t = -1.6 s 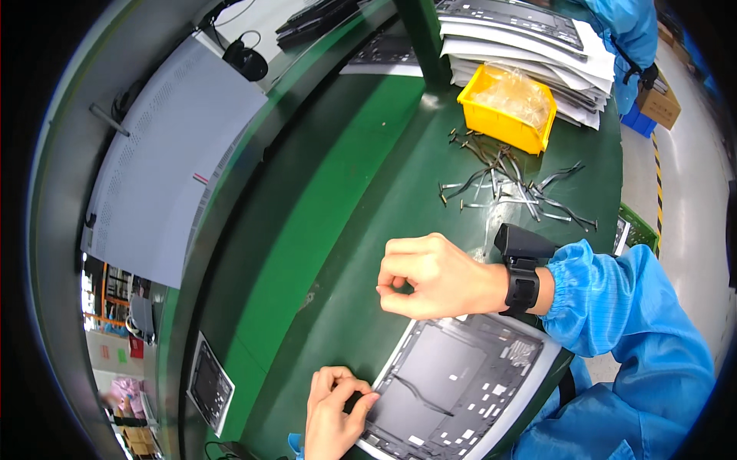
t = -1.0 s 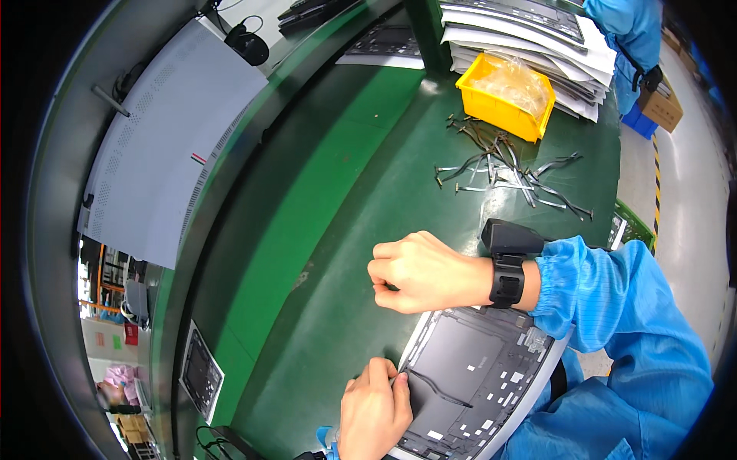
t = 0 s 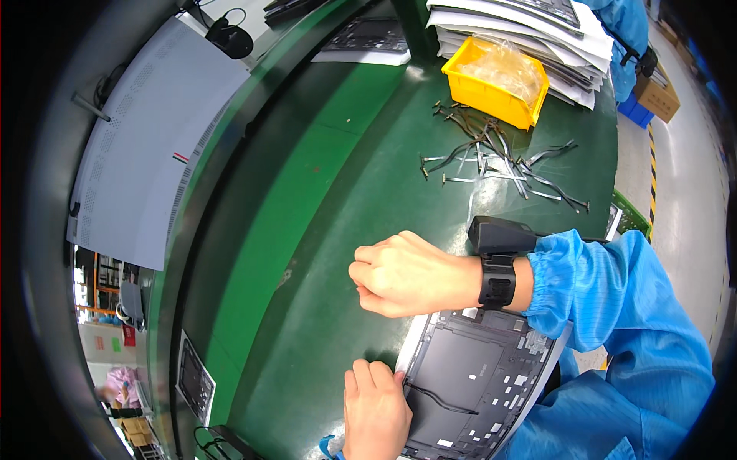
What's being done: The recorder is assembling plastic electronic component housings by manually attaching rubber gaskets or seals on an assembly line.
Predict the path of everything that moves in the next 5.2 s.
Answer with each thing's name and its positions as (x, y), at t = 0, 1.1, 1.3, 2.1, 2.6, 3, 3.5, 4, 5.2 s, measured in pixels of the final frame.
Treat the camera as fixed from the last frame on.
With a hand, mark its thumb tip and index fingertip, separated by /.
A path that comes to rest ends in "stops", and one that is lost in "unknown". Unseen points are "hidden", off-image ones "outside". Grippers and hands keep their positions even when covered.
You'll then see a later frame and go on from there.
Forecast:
dark plastic housing on white sheet: (472, 382) (248, 258) (234, 260) stops
dark plastic housing on white sheet: (366, 36) (366, 36) (366, 36) (355, 47) (298, 116) (275, 333) (393, 389) (400, 430) (448, 387)
left hand: (399, 375)/(388, 383) (217, 241)/(214, 241) (219, 208)/(218, 208) (340, 86)/(328, 96) (300, 169)/(290, 155) (310, 367)/(295, 358) (474, 433)/(466, 410) (389, 390)/(377, 371) (421, 365)/(414, 363)
right hand: (369, 288)/(379, 280) (352, 270)/(365, 265) (349, 276)/(362, 272) (387, 181)/(397, 172) (436, 182)/(431, 170) (424, 165)/(418, 160) (420, 168)/(419, 161) (442, 119)/(455, 121) (449, 353)/(443, 351)

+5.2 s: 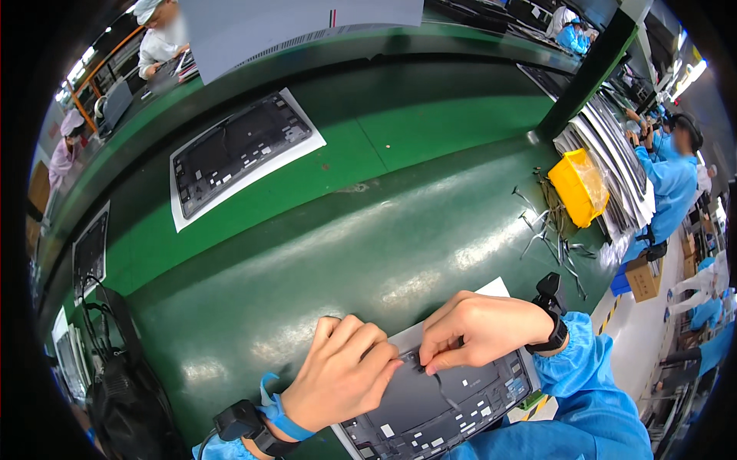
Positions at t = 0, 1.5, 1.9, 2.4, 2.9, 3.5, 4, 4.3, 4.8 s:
dark plastic housing on white sheet: (438, 397) (447, 359) (456, 356) (465, 345) (472, 335) (478, 328) (492, 323) (490, 317) (486, 323)
thin black flex strip: (442, 389) (439, 374) (445, 366) (452, 358) (456, 354) stops
left hand: (392, 367)/(391, 361) (396, 363)/(412, 337) unknown
right hand: (434, 368)/(428, 363) (443, 344)/(443, 339) (454, 335)/(455, 328) (457, 329)/(458, 322) (461, 325)/(461, 318) (455, 322)/(459, 317) stops

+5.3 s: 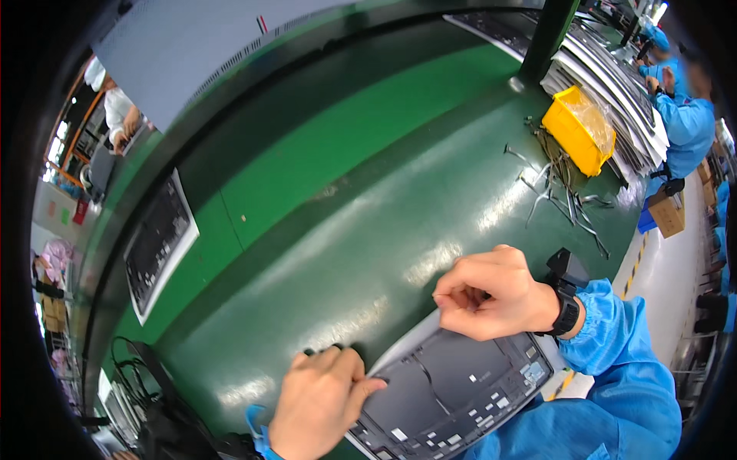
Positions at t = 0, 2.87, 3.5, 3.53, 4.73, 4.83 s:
dark plastic housing on white sheet: (447, 389) (178, 242) stops
dark plastic housing on white sheet: (495, 30) (495, 30) (495, 30) (495, 30) (444, 36) (441, 36)
right hand: (442, 301)/(452, 298) (512, 187)/(529, 185) (510, 163)/(514, 173) (499, 177)/(505, 186) (392, 328)/(402, 324) (391, 320)/(402, 317)

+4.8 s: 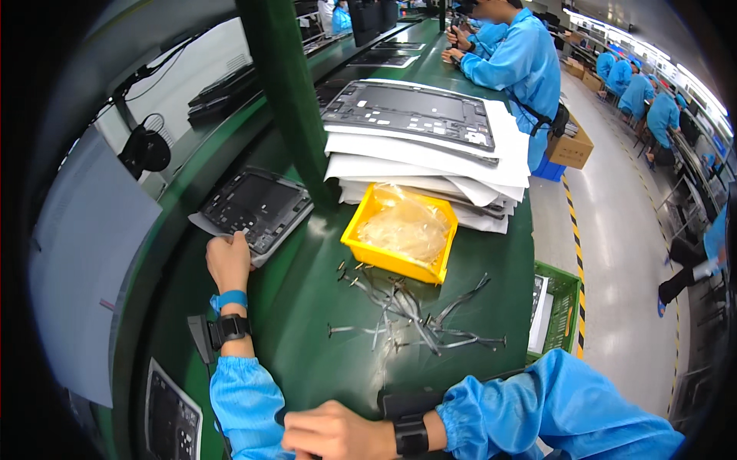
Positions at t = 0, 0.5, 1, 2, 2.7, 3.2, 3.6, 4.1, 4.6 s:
dark plastic housing on white sheet: (253, 208) (220, 423) outside stops
thin black flex strip: hidden (322, 418) outside outside outside outside outside outside outside
left hand: (240, 234)/(244, 252) (242, 456)/(240, 454) outside outside unknown
right hand: (298, 452)/(300, 449) (293, 386)/(292, 379) outside outside outside outside outside outside outside

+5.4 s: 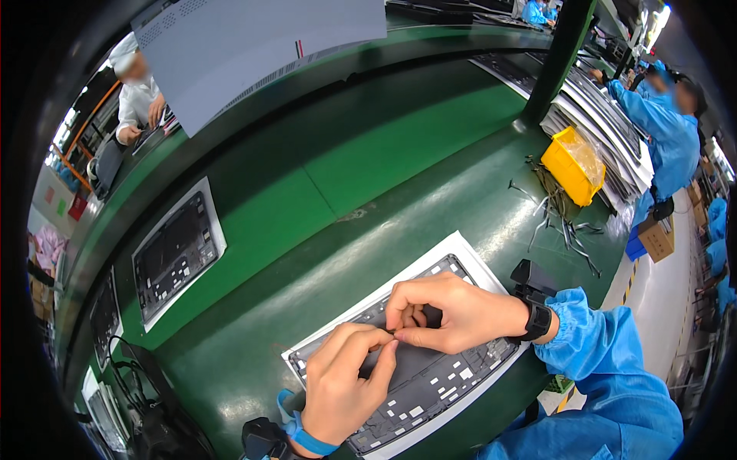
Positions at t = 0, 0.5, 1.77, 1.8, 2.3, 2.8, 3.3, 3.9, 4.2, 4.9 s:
thin black flex strip: (403, 343) (417, 354) (406, 340) (404, 338) (397, 340) (394, 340) (392, 342) (385, 341) stops
left hand: (392, 347)/(388, 339) (381, 338)/(375, 330) (363, 325)/(361, 319) (360, 323)/(359, 317) (344, 318)/(345, 307) (347, 316)/(348, 305) (348, 318)/(353, 308) (346, 330)/(358, 313) (346, 323)/(357, 308) (358, 312)/(348, 307)
right hand: (402, 338)/(398, 329) (401, 331)/(393, 324) (404, 311)/(396, 306) (405, 306)/(398, 301) (382, 309)/(380, 302) (386, 305)/(379, 298) (390, 298)/(394, 295) (387, 297)/(389, 287) (385, 297)/(391, 288) (387, 302)/(401, 298)

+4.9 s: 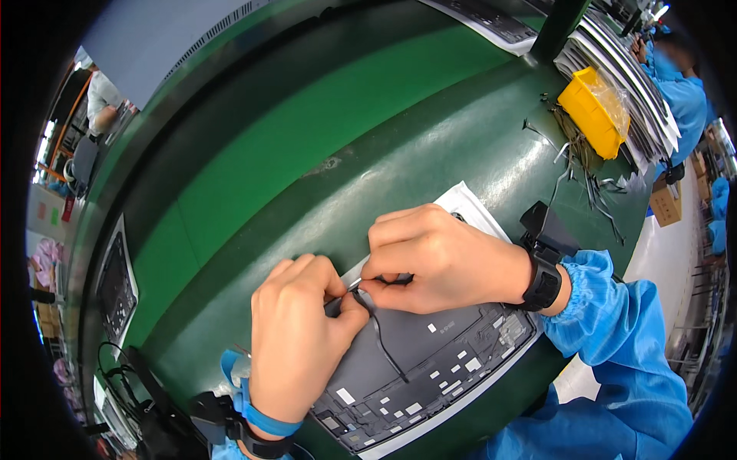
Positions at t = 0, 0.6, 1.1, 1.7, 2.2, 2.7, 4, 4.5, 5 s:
right hand: (378, 286)/(396, 280) (379, 285)/(384, 283) (378, 291)/(388, 284) (382, 290)/(400, 284) (376, 288)/(388, 284) (378, 261)/(382, 259) (363, 261)/(377, 261) (373, 263)/(380, 263) (375, 265)/(377, 263)

